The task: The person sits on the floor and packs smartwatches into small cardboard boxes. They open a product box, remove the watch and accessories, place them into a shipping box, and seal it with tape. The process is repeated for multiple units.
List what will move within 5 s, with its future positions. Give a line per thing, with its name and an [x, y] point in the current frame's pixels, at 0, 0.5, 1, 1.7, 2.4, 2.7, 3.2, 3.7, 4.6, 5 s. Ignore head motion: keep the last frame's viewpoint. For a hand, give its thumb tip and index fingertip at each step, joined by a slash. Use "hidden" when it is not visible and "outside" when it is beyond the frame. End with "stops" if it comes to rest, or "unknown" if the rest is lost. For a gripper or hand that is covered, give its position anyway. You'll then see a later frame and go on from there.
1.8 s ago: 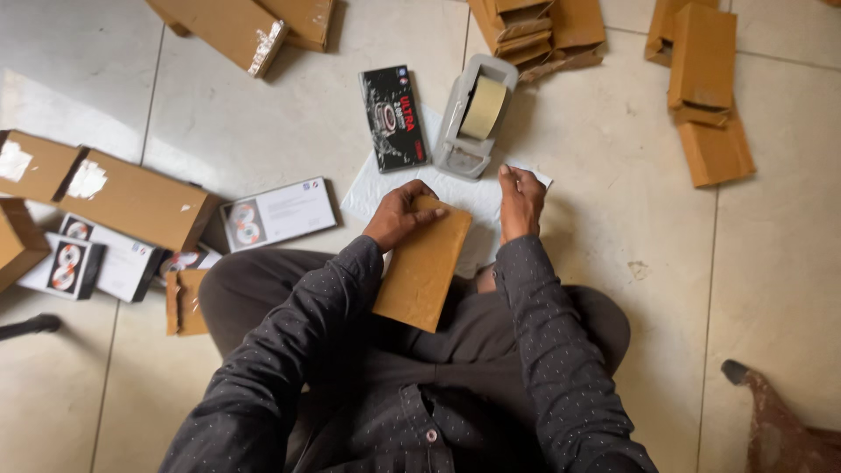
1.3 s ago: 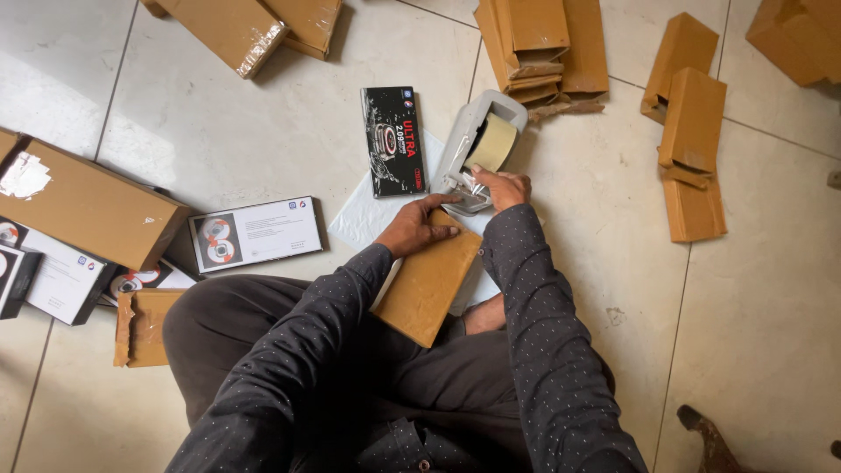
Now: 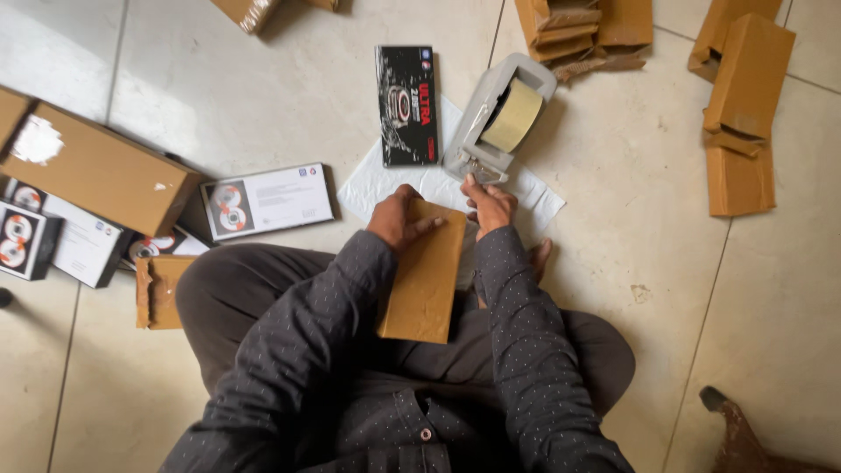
taped brown cardboard box: [424, 272] [405, 222] [442, 245] [444, 266] [446, 274] [442, 272] [446, 258] [446, 247] [453, 251] [457, 251]
left hand: [439, 220]/[417, 198] [400, 216]/[378, 183] [434, 263]/[425, 234] [438, 289]/[457, 261] [420, 297]/[442, 252] [417, 305]/[414, 264] [456, 285]/[436, 234] [457, 276]/[421, 256] [408, 224]/[393, 180] [441, 252]/[405, 198]
right hand: [470, 185]/[467, 193] [507, 210]/[502, 216] [455, 259]/[456, 270] [457, 275]/[456, 287] [435, 296]/[440, 288] [438, 298]/[442, 288] [437, 283]/[439, 275] [448, 272]/[437, 261] [495, 249]/[526, 226] [503, 243]/[510, 231]

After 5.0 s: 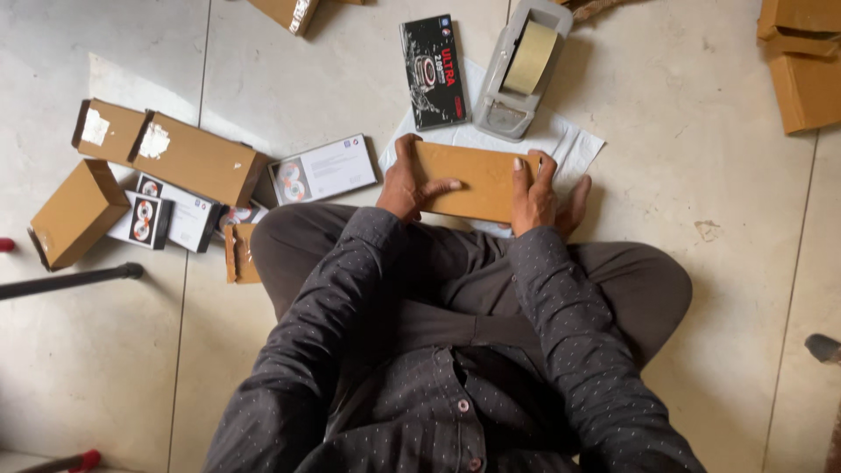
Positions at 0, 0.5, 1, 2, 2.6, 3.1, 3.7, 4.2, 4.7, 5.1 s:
taped brown cardboard box: [473, 183] [470, 161] [466, 149] [462, 168] [461, 181] [462, 175] [466, 188] [476, 189] [387, 121] outside
left hand: [455, 184]/[415, 139] [457, 156]/[425, 127] [444, 127]/[425, 131] [415, 126]/[402, 147] [441, 162]/[400, 146] [438, 128]/[421, 142] [433, 139]/[414, 155] [424, 150]/[402, 143] [368, 154]/[358, 149] outside
right hand: [517, 166]/[527, 155] [466, 158]/[527, 136] [468, 137]/[509, 130] [497, 130]/[523, 137] [469, 158]/[527, 145] [477, 145]/[501, 153] [479, 155]/[513, 163] [547, 151]/[543, 174] [460, 193]/[461, 197] [438, 199]/[443, 207]

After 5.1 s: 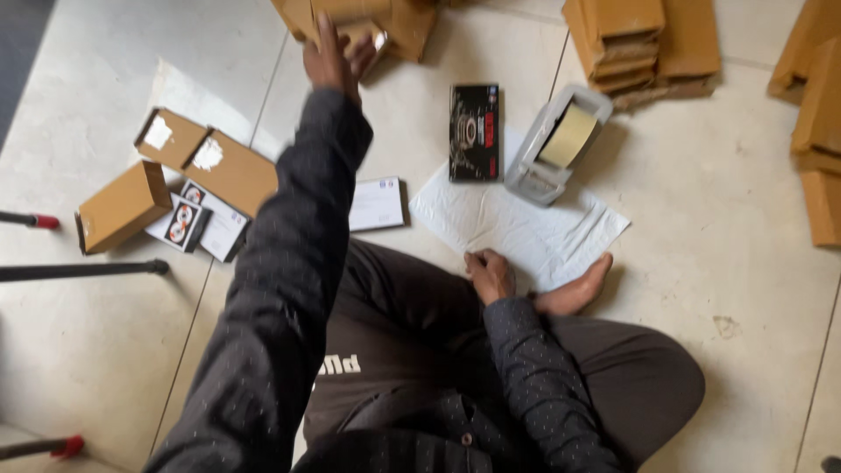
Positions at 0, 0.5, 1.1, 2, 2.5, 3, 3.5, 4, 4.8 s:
taped brown cardboard box: [352, 13] [328, 13] [298, 14] [298, 14] [298, 14] [298, 14] [298, 14] [298, 14] hidden
black ULTRA watch box lid: [474, 133] [474, 133] [470, 142] [462, 241] [466, 244] [470, 248] [468, 247] [438, 236] [417, 215]
white box tray with smartwatch and orange strap: hidden hidden hidden [474, 237] [471, 242] [473, 244] [484, 235] [516, 228] [527, 223]
left hand: [321, 17]/[329, 29] [467, 171]/[434, 163] [483, 172]/[442, 149] [451, 232]/[446, 227] [455, 232]/[450, 232] [458, 235]/[451, 238] [462, 240]/[465, 219] [450, 227]/[421, 184] [430, 191]/[409, 174]
right hand: [468, 255]/[472, 263] [466, 258]/[470, 263] [496, 245]/[483, 247] [467, 253]/[502, 233] [473, 250]/[491, 234] [469, 257]/[487, 234] [498, 247]/[484, 238] [523, 252]/[521, 243] [511, 236]/[530, 207]

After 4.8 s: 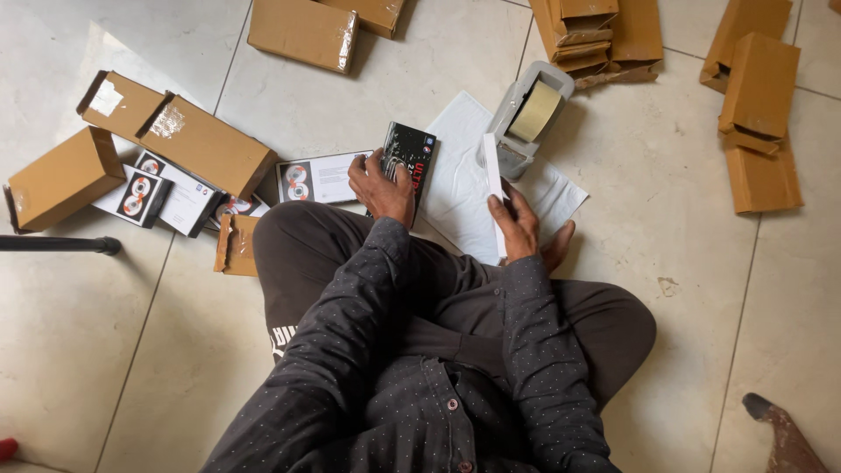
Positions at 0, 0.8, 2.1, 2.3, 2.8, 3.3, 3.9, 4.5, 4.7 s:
white box tray with smartwatch and orange strap: [495, 194] [466, 207] [458, 185] [463, 205] [508, 208] [503, 218] [474, 173] stops
left hand: [401, 169]/[380, 153] [455, 176]/[460, 179] [420, 174]/[436, 177] [397, 149]/[425, 165] [468, 218]/[484, 217] [457, 198]/[475, 201] [435, 174]/[452, 178] [440, 180]/[454, 184] [442, 176]/[455, 183]
right hand: [482, 206]/[497, 181] [490, 205]/[482, 193] [490, 222]/[478, 227] [521, 216]/[508, 219] [567, 205]/[578, 203] [526, 206]/[539, 209] [527, 201]/[513, 197] stops

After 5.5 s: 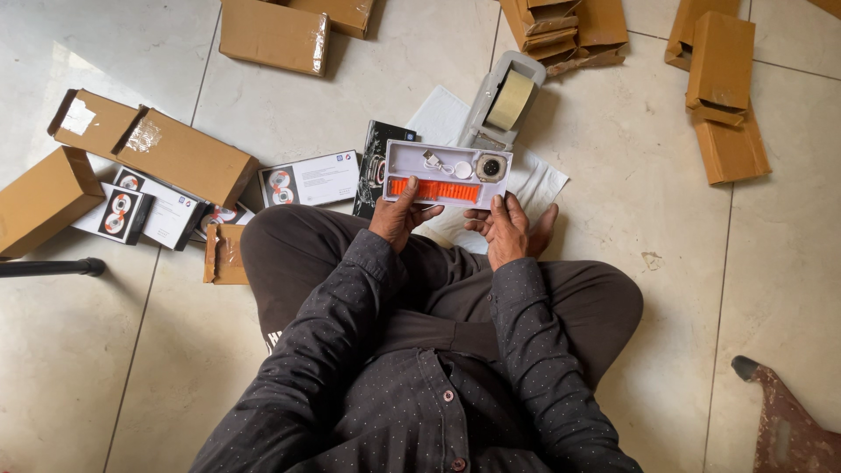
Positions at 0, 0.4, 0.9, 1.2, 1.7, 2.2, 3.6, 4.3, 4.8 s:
black ULTRA watch box lid: [374, 166] [374, 166] [374, 166] [393, 167] [394, 165] [423, 164] [452, 201] [448, 213] [457, 210]
white box tray with smartwatch and orange strap: [447, 175] [449, 174] [460, 175] [492, 170] [494, 175] [483, 189] [462, 217] hidden hidden
left hand: [411, 180]/[426, 183] [412, 179]/[426, 180] [417, 184]/[435, 186] [405, 173]/[373, 161] [415, 193]/[369, 139] [412, 180]/[402, 138] [445, 248]/[459, 175] [441, 191]/[419, 203] [433, 201]/[418, 182]
right hand: [498, 195]/[486, 191] [481, 204]/[479, 190] [486, 203]/[482, 191] [514, 198]/[511, 186] [516, 202]/[514, 190] [517, 205]/[510, 193] [495, 222]/[473, 209] [484, 209]/[490, 198] [493, 215]/[499, 209]

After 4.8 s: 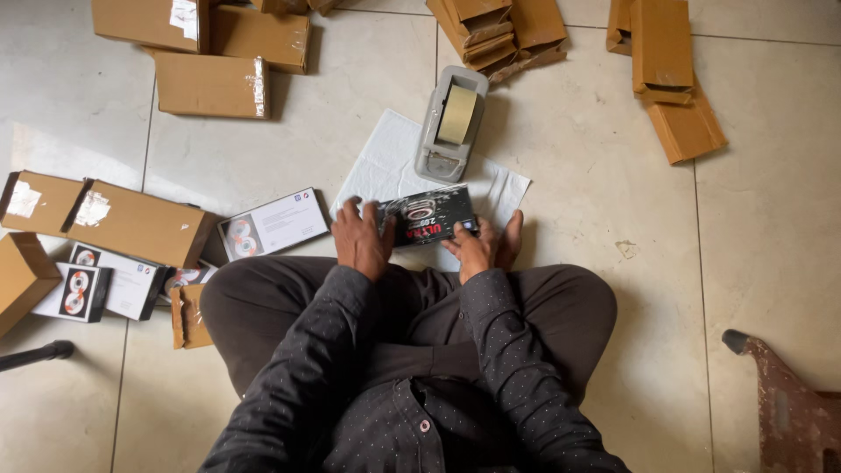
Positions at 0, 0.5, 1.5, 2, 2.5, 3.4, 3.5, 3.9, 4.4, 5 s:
open-ended brown cardboard box: [662, 49] [662, 49] [662, 49] [662, 49] [662, 49] [563, 81] [546, 107] [537, 129] stops
open-ended brown cardboard box: [620, 25] [620, 25] [620, 25] [620, 25] [620, 25] [620, 25] [620, 25] [642, 21] [602, 67] [565, 120]
flattened brown cardboard box: [686, 129] [686, 129] [686, 129] [686, 129] [686, 129] [686, 129] [686, 129] [686, 129] [686, 129] [669, 110]
left hand: [391, 219]/[373, 203] [454, 278]/[429, 278] [447, 267]/[431, 272] [447, 267]/[432, 272] [521, 212]/[527, 210] [508, 219]/[519, 220] [514, 220]/[518, 205] [511, 223]/[517, 207] [501, 217]/[508, 219] [483, 229]/[478, 224]
right hand: [456, 222]/[464, 214] [468, 167]/[464, 162] [490, 114]/[485, 111] [487, 113]/[482, 110] [568, 70]/[568, 56] [531, 150]/[539, 147] [528, 146]/[539, 145] [636, 72]/[690, 27] [604, 129]/[613, 99] [631, 129]/[685, 71]

